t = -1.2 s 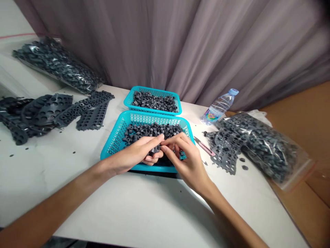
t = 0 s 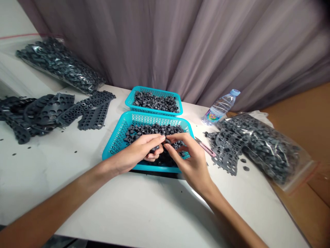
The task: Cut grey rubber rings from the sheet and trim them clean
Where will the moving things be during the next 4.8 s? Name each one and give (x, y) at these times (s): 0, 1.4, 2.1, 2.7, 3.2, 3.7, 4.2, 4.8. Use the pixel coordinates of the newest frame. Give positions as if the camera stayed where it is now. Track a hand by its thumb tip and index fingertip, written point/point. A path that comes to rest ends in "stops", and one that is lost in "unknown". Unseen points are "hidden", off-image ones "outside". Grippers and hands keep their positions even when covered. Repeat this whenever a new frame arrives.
handful of grey rubber rings: (155, 149) (154, 148) (155, 149) (154, 149) (153, 146) (154, 147) (153, 145) (153, 156)
left hand: (166, 137)/(163, 147) (168, 136)/(163, 146) (170, 137)/(165, 147) (170, 138)/(165, 146) (165, 132)/(164, 144) (165, 134)/(164, 146) (163, 130)/(164, 143) (168, 138)/(166, 152)
right hand: (168, 145)/(166, 140) (168, 144)/(168, 139) (167, 145)/(167, 139) (167, 145)/(167, 140) (199, 129)/(199, 130) (212, 141)/(211, 142) (188, 134)/(187, 134) (158, 155)/(158, 156)

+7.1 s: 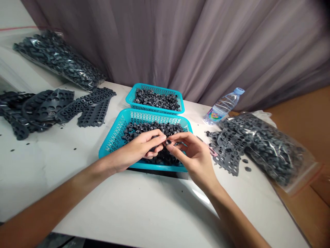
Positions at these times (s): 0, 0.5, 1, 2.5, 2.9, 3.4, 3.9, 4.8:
left hand: (171, 136)/(165, 145) (171, 136)/(165, 145) (170, 136)/(165, 145) (170, 137)/(165, 147) (168, 137)/(167, 147) (169, 137)/(166, 147) (168, 137)/(165, 147) (169, 138)/(169, 151)
right hand: (168, 146)/(170, 140) (169, 145)/(170, 140) (169, 145)/(171, 139) (172, 140)/(168, 139) (172, 139)/(171, 137) (171, 140)/(169, 140) (174, 137)/(173, 143) (174, 137)/(174, 146)

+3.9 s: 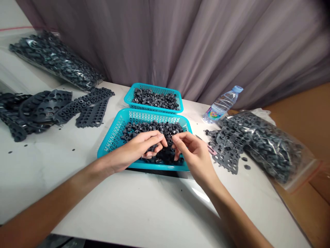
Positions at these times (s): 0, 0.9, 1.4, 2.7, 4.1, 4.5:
left hand: (166, 136)/(164, 147) (168, 138)/(168, 150) (167, 139)/(168, 148) (166, 136)/(166, 145) (166, 135)/(170, 141) (165, 135)/(169, 142)
right hand: (173, 136)/(172, 143) (173, 136)/(173, 146) (173, 137)/(171, 146) (170, 139)/(170, 137) (174, 140)/(173, 136) (174, 139)/(174, 136)

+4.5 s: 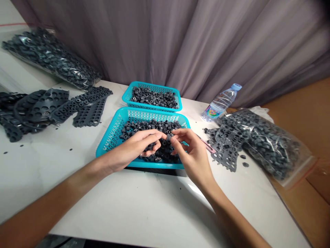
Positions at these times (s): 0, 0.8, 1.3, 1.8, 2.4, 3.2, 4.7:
left hand: (164, 134)/(167, 141) (164, 136)/(169, 143) (163, 139)/(169, 143) (163, 139)/(169, 143) (165, 136)/(163, 146) (164, 136)/(168, 144) (168, 133)/(162, 144)

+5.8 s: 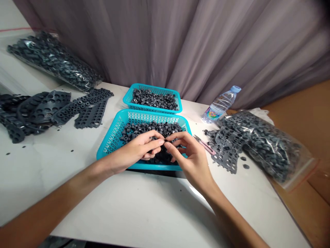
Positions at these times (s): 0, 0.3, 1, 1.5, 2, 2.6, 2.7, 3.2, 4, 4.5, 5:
handful of grey rubber rings: (150, 151) (150, 150) (150, 150) (150, 147) (155, 144) (155, 149) (155, 149) (153, 151) (153, 152) hidden hidden
small grey rubber ring: hidden hidden hidden hidden hidden (160, 146) (160, 146) (159, 148) (159, 148) (167, 143) (166, 140)
left hand: (166, 139)/(165, 144) (166, 136)/(165, 143) (166, 136)/(163, 144) (162, 135)/(165, 140) (169, 142)/(167, 149) (170, 149)/(170, 153) (170, 148)/(169, 152) (169, 151)/(171, 147) (170, 152)/(171, 146) (166, 140)/(165, 149) (167, 139)/(164, 149)
right hand: (167, 143)/(167, 141) (167, 143)/(169, 135) (167, 144)/(167, 136) (172, 139)/(171, 137) (166, 142)/(161, 139) (164, 145)/(164, 150) (164, 144)/(165, 149) (164, 145)/(161, 147) (164, 145)/(164, 151) (169, 142)/(170, 147) (172, 139)/(168, 143)

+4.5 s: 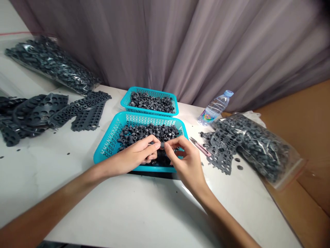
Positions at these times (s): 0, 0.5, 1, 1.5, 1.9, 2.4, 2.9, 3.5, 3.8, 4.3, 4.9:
small grey rubber ring: hidden hidden hidden hidden hidden hidden (151, 155) (163, 143) stops
left hand: (162, 143)/(161, 152) (162, 142)/(160, 151) (160, 139)/(156, 150) (161, 139)/(159, 151) (161, 139)/(160, 152) (160, 135)/(160, 151) (164, 142)/(164, 158) (162, 139)/(157, 153) (163, 141)/(160, 151) (162, 140)/(158, 150) (161, 138)/(159, 150)
right hand: (165, 144)/(165, 149) (168, 141)/(164, 145) (161, 150)/(159, 144) (165, 143)/(165, 145) (168, 139)/(169, 143) (165, 143)/(165, 145) (153, 157)/(155, 157) (165, 143)/(167, 148) (165, 142)/(167, 145) (163, 143)/(162, 145) (165, 142)/(166, 143)

